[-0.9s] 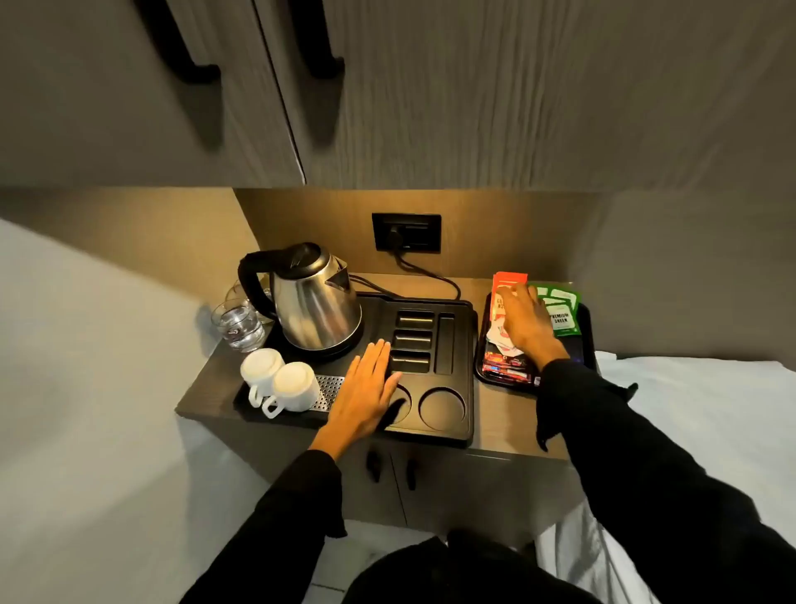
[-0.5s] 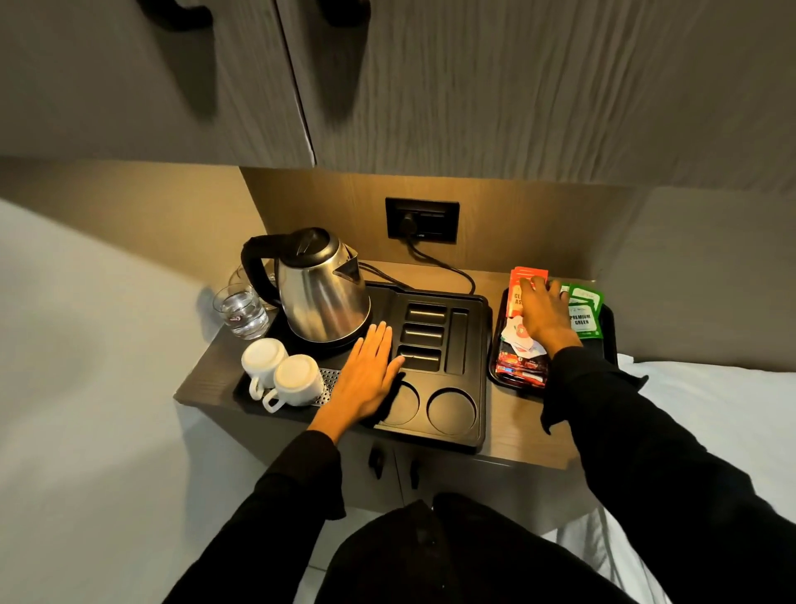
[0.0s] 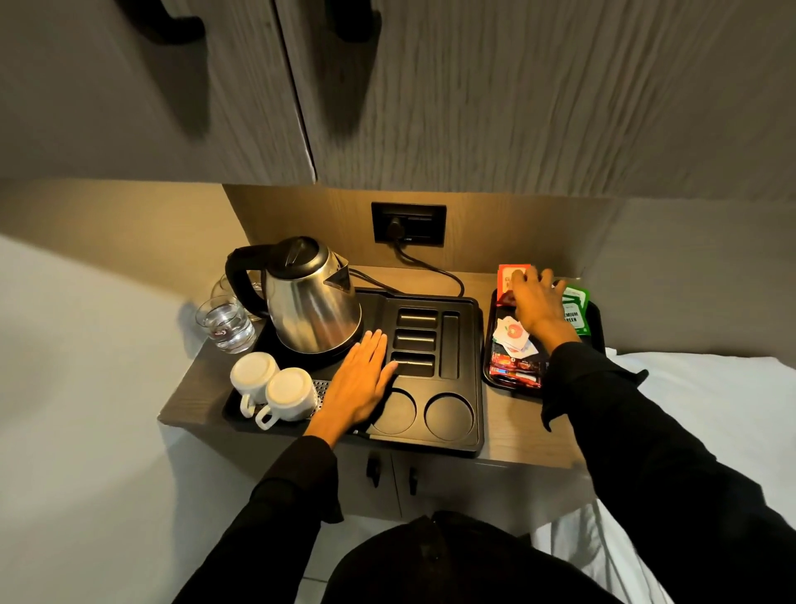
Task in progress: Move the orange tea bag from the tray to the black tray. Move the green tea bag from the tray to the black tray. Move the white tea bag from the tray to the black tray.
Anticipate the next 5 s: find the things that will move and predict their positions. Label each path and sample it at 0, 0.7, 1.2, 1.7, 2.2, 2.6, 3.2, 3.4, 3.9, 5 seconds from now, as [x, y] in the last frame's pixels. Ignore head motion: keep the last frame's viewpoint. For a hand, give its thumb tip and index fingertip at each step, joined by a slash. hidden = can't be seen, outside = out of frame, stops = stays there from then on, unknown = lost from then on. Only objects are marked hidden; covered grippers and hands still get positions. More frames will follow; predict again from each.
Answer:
orange tea bag: [510, 289] [459, 319] stops
green tea bag: [573, 316] [573, 316] [573, 316] [573, 316] [560, 314] [541, 311] [473, 338] [450, 347] [458, 355] [458, 355]
white tea bag with red logo: [512, 333] [512, 333] [512, 333] [512, 333] [512, 333] [512, 333] [512, 333] [512, 333] [509, 325] [410, 312]
right hand: [522, 318]/[522, 281] [465, 313]/[480, 307] [493, 310]/[515, 297] [561, 331]/[561, 295] [567, 330]/[561, 302] [535, 311]/[546, 291] [441, 356]/[476, 322] [441, 355]/[478, 325] [510, 341]/[526, 323] [420, 316]/[417, 299]

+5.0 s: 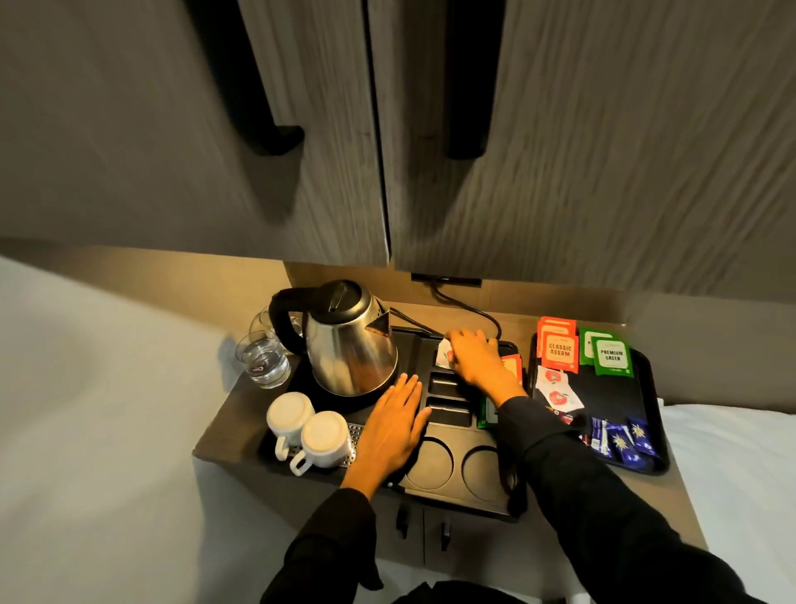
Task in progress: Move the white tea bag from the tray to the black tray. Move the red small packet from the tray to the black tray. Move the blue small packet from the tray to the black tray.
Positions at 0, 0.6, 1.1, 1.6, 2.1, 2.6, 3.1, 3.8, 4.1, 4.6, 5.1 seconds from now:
white tea bag with red logo: [446, 355] [472, 375] stops
small red packet: hidden [554, 414] [565, 420] [569, 403] [454, 378] [497, 426] stops
small blue packet: [639, 436] [639, 436] [639, 436] [639, 436] [639, 436] [639, 436] [632, 428] [621, 418] [564, 410] [465, 395] [439, 414]
left hand: [428, 408]/[419, 379] [422, 406]/[416, 377] [425, 409]/[418, 380] [425, 409]/[418, 379] [426, 409]/[419, 379] [450, 426]/[443, 394] [425, 409]/[418, 377] [425, 409]/[418, 378] [426, 408]/[418, 378] [421, 407]/[417, 377] [423, 409]/[421, 382]
right hand: [457, 360]/[453, 341] [558, 422]/[554, 404] [556, 425]/[558, 408] [555, 405]/[560, 392] [453, 373]/[453, 367] [523, 398]/[521, 389] [600, 447]/[632, 423] [607, 428]/[633, 413] [607, 416]/[627, 404] [466, 407]/[461, 394] [454, 429]/[449, 403]

